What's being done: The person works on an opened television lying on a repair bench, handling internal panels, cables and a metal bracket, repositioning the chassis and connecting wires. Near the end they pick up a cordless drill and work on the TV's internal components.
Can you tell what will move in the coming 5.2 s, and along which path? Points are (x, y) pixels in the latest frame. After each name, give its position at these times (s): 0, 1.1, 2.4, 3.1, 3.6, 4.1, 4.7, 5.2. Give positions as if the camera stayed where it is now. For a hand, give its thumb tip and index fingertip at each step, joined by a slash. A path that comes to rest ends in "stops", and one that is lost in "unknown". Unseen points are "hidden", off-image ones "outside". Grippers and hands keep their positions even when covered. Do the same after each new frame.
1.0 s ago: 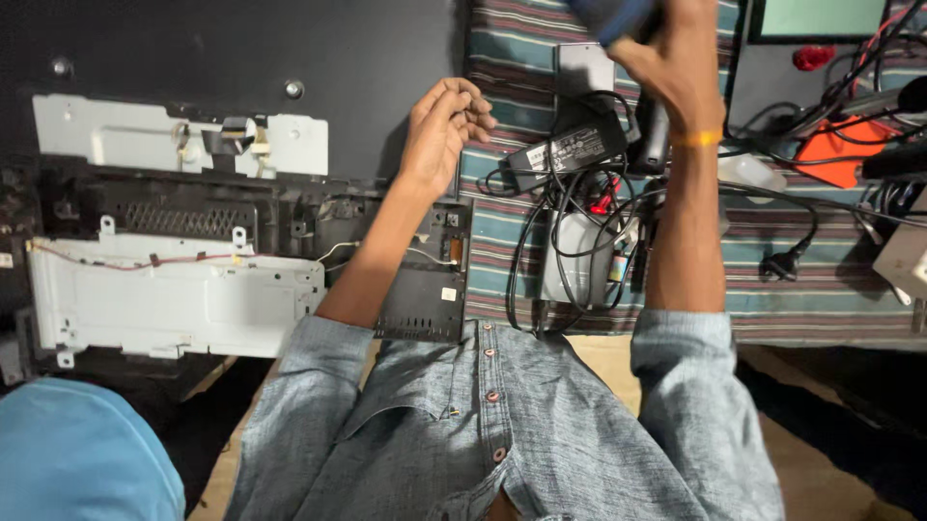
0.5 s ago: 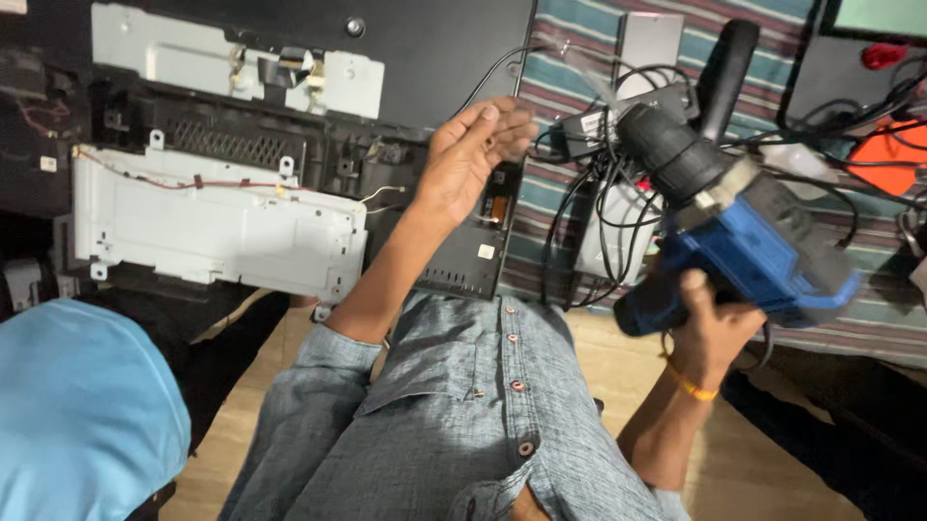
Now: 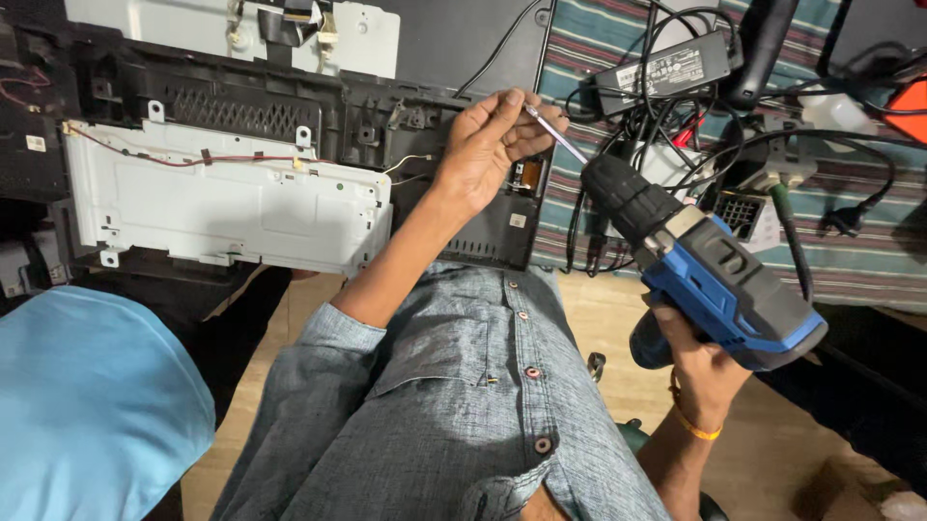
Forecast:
blue and black cordless drill: (710, 278) (670, 276) (638, 232) (711, 286) (683, 327) stops
left hand: (511, 95)/(531, 106) (522, 230)/(507, 174) (521, 232)/(510, 172) (490, 193)/(507, 172) (477, 121)/(502, 133) (475, 124)/(500, 118) (489, 140)/(507, 153) (485, 140)/(505, 151)
right hand: (659, 311)/(704, 279) (642, 326)/(686, 249) (664, 273)/(644, 169) (675, 344)/(711, 241) (627, 348)/(672, 298) (623, 353)/(671, 303) (621, 345)/(663, 318) (619, 347)/(665, 319)

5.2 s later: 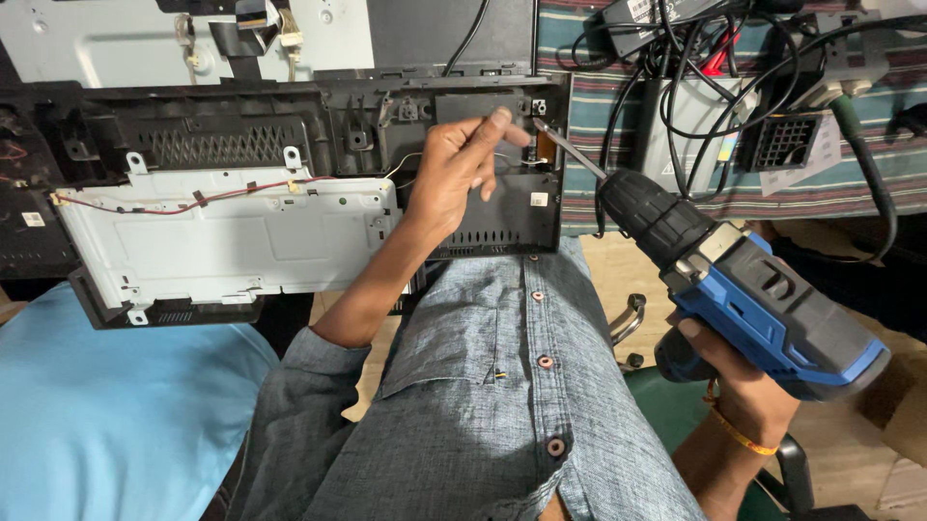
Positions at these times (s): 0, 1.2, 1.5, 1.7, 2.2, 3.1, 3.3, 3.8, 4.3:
blue and black cordless drill: (750, 292) (734, 307) (740, 314) (737, 319) (736, 304) (671, 266) (673, 254) (643, 255) (701, 80)
left hand: (500, 121)/(524, 127) (507, 136)/(532, 143) (506, 136)/(528, 155) (510, 140)/(528, 161) (513, 151)/(504, 141) (507, 163)/(512, 148) (500, 168)/(511, 149) (500, 166)/(512, 148) (508, 161)/(506, 150)
right hand: (686, 324)/(735, 286) (681, 331)/(744, 272) (688, 338)/(740, 279) (696, 356)/(740, 287) (710, 361)/(756, 273) (701, 317)/(690, 210) (702, 303)/(676, 189) (674, 300)/(645, 188) (724, 134)/(751, 52)

